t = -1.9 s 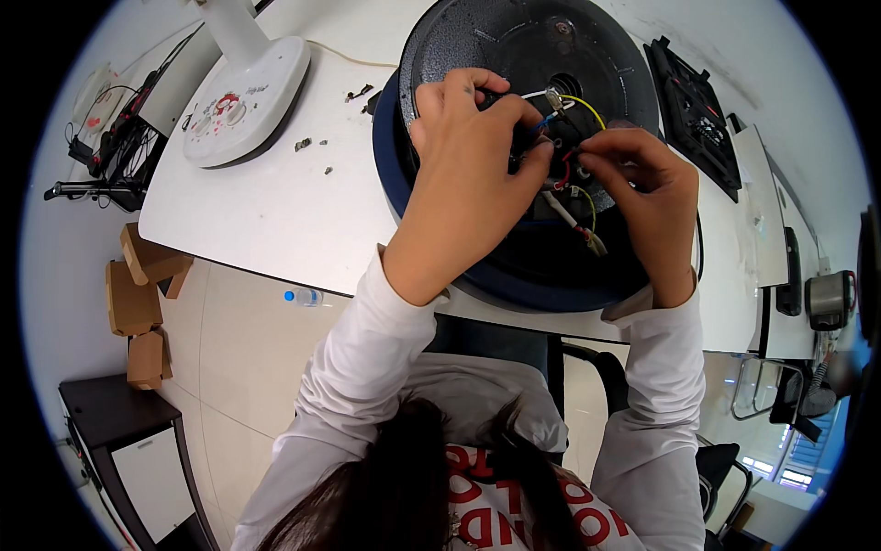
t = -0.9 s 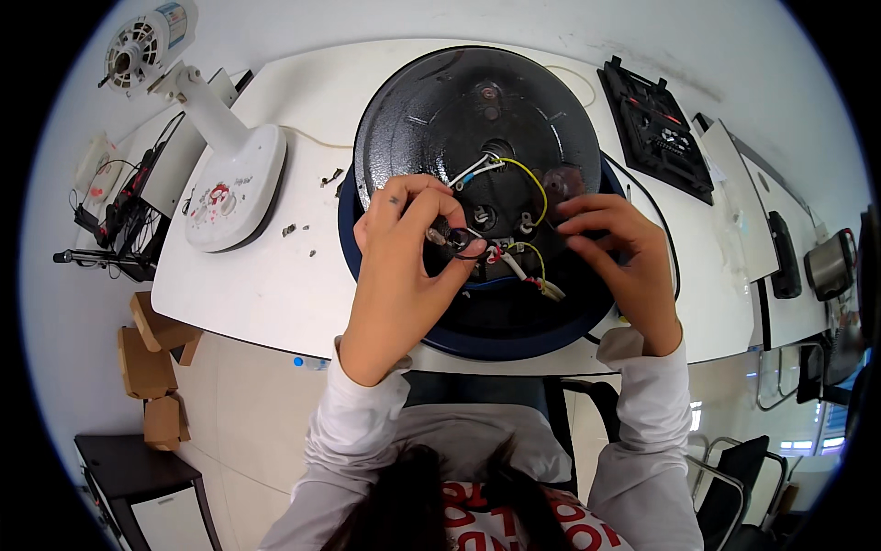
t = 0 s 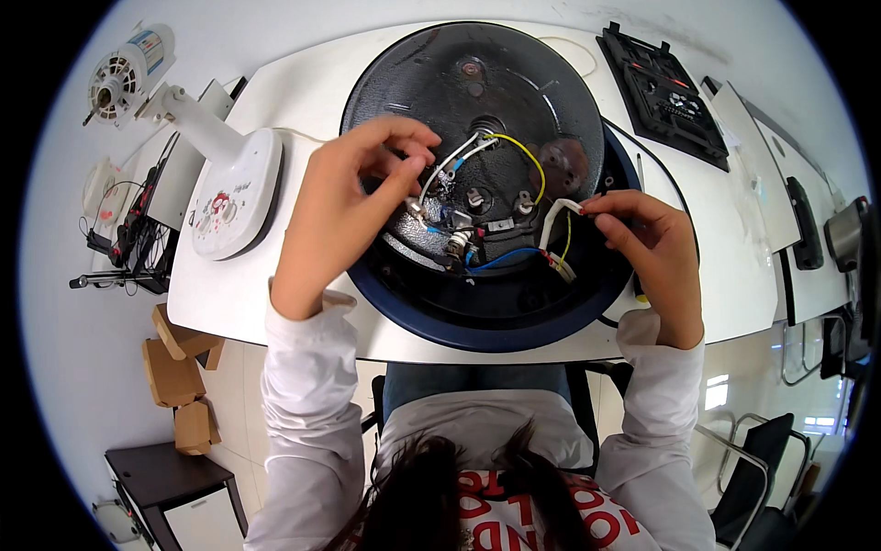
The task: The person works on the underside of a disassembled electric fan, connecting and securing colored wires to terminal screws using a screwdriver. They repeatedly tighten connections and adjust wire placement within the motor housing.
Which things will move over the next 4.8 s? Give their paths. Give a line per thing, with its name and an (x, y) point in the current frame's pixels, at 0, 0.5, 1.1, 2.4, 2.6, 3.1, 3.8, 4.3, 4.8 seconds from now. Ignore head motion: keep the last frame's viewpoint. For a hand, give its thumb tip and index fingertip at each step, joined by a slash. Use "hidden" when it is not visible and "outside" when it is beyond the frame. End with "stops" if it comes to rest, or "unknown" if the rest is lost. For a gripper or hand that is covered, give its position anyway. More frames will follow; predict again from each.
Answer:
red wire with white sleeve: (562, 207) (560, 194) (555, 189) (587, 200) (591, 199) (570, 186) stops
white wire with blue ring terminal: (461, 160) (479, 158) hidden (515, 180) (510, 177) (495, 156) hidden hidden (499, 151)
left hand: (422, 167)/(432, 147) (469, 178)/(480, 159) (491, 194)/(508, 169) (498, 192)/(518, 173) (490, 187)/(510, 168) (477, 184)/(491, 169) (506, 191)/(514, 169) (489, 210)/(498, 192) (482, 208)/(494, 193)
right hand: (598, 219)/(588, 206) (589, 192)/(577, 187) (584, 184)/(572, 180) (618, 206)/(622, 200) (620, 210)/(625, 198) (557, 246)/(557, 233) (550, 233)/(550, 219) (550, 245)/(550, 226) (547, 252)/(548, 237)

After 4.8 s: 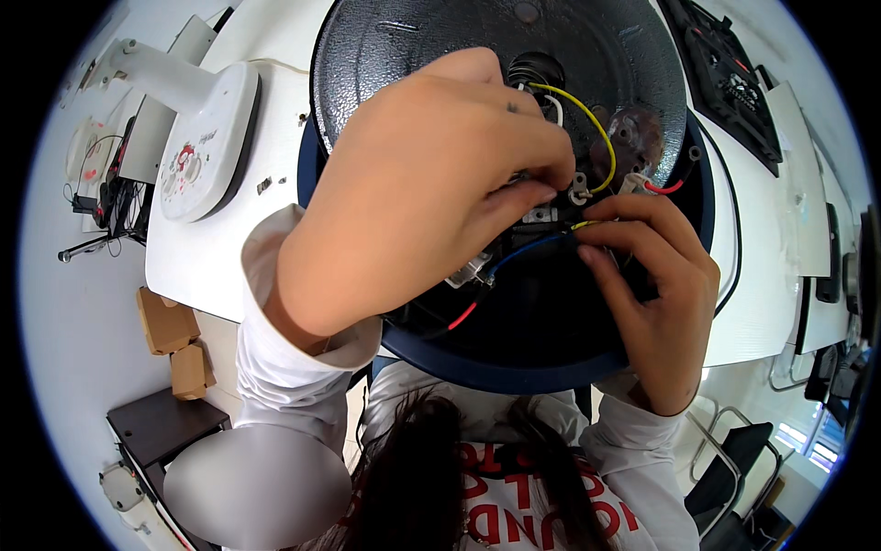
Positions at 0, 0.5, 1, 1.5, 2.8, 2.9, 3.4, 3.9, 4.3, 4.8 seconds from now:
white wire with blue ring terminal: (557, 113) (553, 123) (557, 128) hidden (515, 129) stops
left hand: (517, 188)/(540, 172) (499, 205)/(524, 184) (510, 214)/(533, 193) (524, 179)/(532, 168) (617, 335)/(580, 253) (621, 335)/(581, 249) (614, 315)/(584, 220) (606, 326)/(598, 225) (603, 333)/(591, 232) (604, 327)/(598, 240)
right hand: (591, 254)/(598, 237) (583, 281)/(590, 257) (597, 254)/(599, 235) (594, 233)/(598, 214) (593, 190)/(595, 175) (597, 189)/(598, 175) (598, 194)/(599, 181) (614, 211)/(616, 194) (617, 226)/(619, 209) (617, 229)/(616, 207)

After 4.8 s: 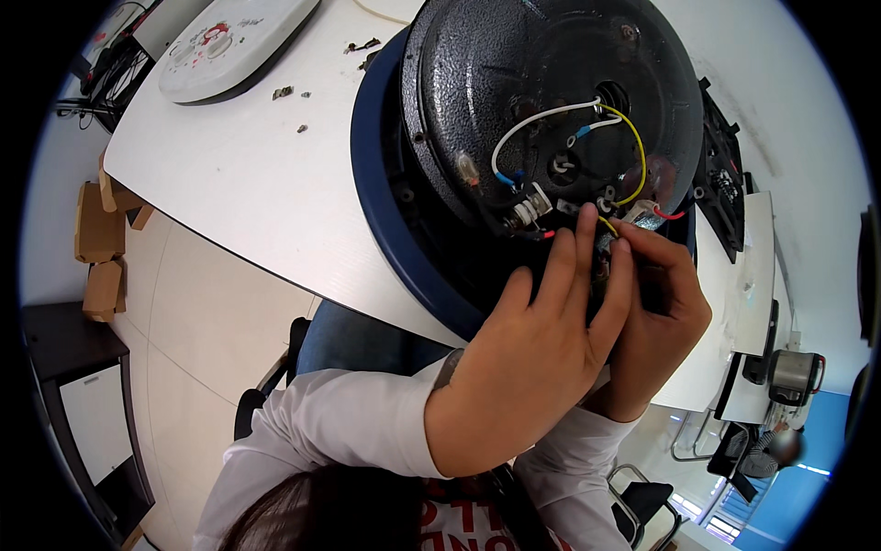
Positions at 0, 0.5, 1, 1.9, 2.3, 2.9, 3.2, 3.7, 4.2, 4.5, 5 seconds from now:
left hand: (589, 327)/(609, 245) (585, 321)/(600, 243) (579, 324)/(594, 257) (579, 328)/(594, 274) (572, 331)/(583, 288) (579, 333)/(595, 287) (575, 332)/(592, 291) (573, 335)/(590, 293) (572, 341)/(591, 294) (563, 369)/(561, 283) (549, 328)/(545, 260)
right hand: (618, 245)/(626, 225) (630, 231)/(635, 211) (611, 216)/(610, 197) (597, 218)/(600, 204) (597, 216)/(595, 205) (595, 216)/(593, 200) (594, 219)/(589, 201) (594, 217)/(595, 204) (582, 219)/(600, 209) (584, 219)/(596, 205) (614, 236)/(609, 200)

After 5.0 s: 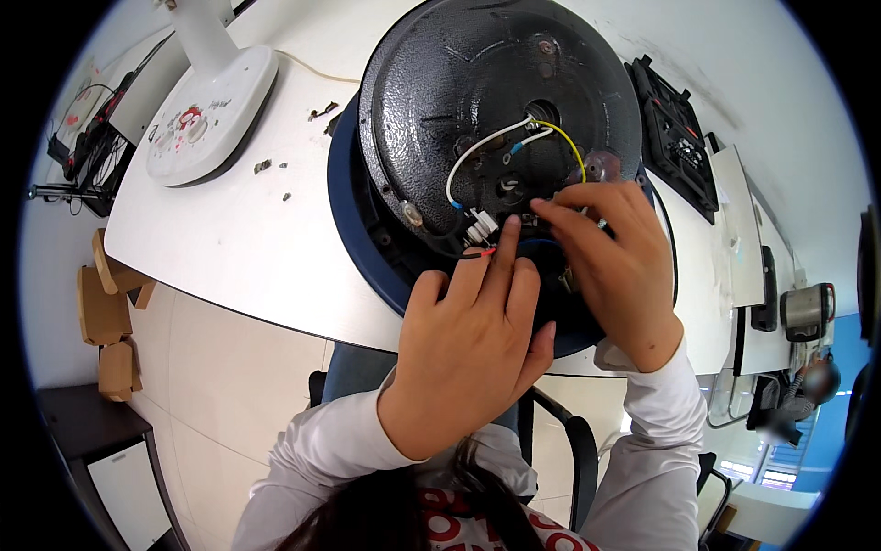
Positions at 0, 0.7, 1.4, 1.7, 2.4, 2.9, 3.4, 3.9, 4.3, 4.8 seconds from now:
black and yellow screwdriver: hidden (634, 320) (803, 330) (813, 321) (749, 233) (749, 230) (752, 229) (753, 229) (764, 234) (752, 227)
thermostat with metal bracket and wires: (483, 226) (480, 228) (486, 231) (491, 230) (497, 231) stops
right hand: (574, 233)/(560, 204) (631, 298)/(648, 282) (802, 354)/(812, 326) unknown

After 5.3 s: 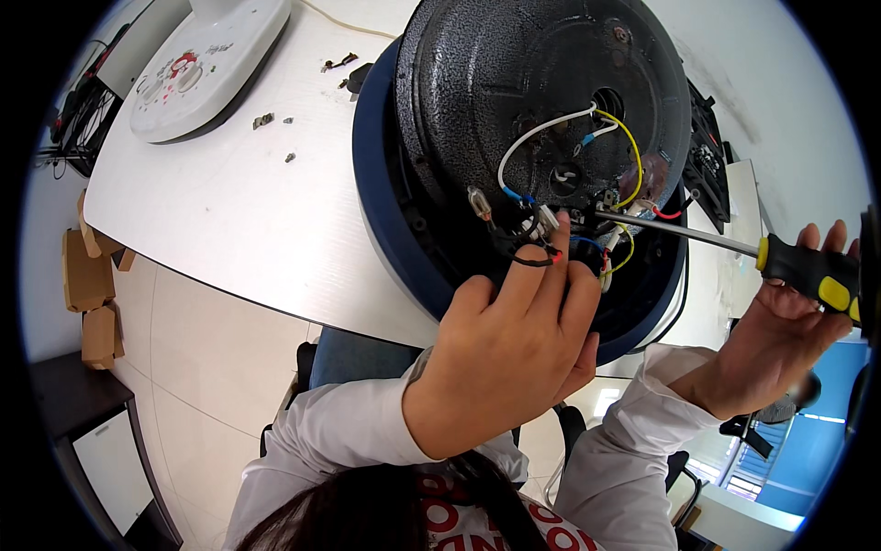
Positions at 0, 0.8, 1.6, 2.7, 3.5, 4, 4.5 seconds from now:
black and yellow screwdriver: (782, 258) (783, 262) (785, 265) (794, 233) (783, 277) (782, 286) (789, 294)
right hand: (840, 332)/(846, 256) (836, 336)/(845, 261) (842, 362)/(858, 274) unknown

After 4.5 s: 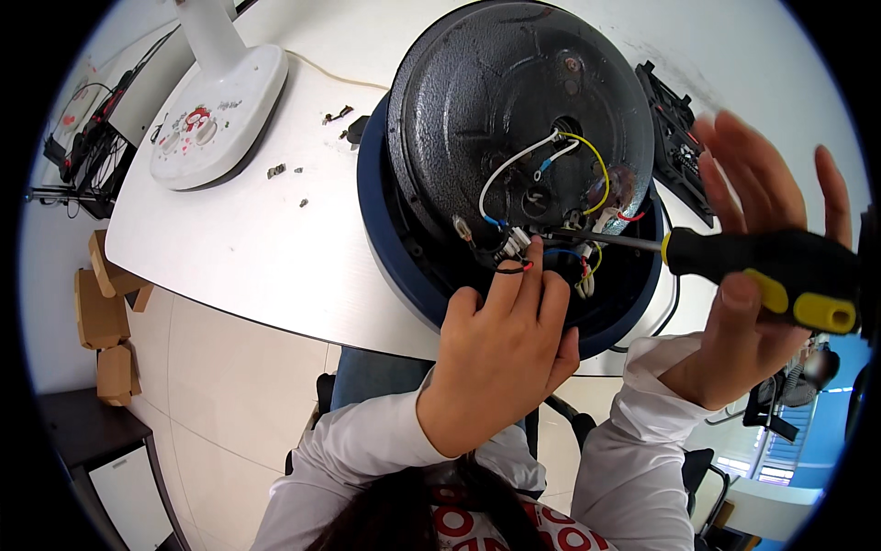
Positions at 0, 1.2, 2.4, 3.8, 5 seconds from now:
black and yellow screwdriver: (723, 259) (720, 278) (725, 319) (650, 131) (660, 146)
thermostat with metal bracket and wires: (516, 241) (520, 243) (502, 234) (473, 224) (473, 224)
left hand: (558, 332)/(541, 281) (558, 333)/(541, 284) (550, 325)/(538, 278) (346, 126)/(342, 96) (466, 51)/(453, 56)
right hand: (724, 280)/(805, 135) (779, 398)/(830, 247) (698, 402)/(770, 262) (619, 114)/(637, 139) (650, 138)/(643, 136)

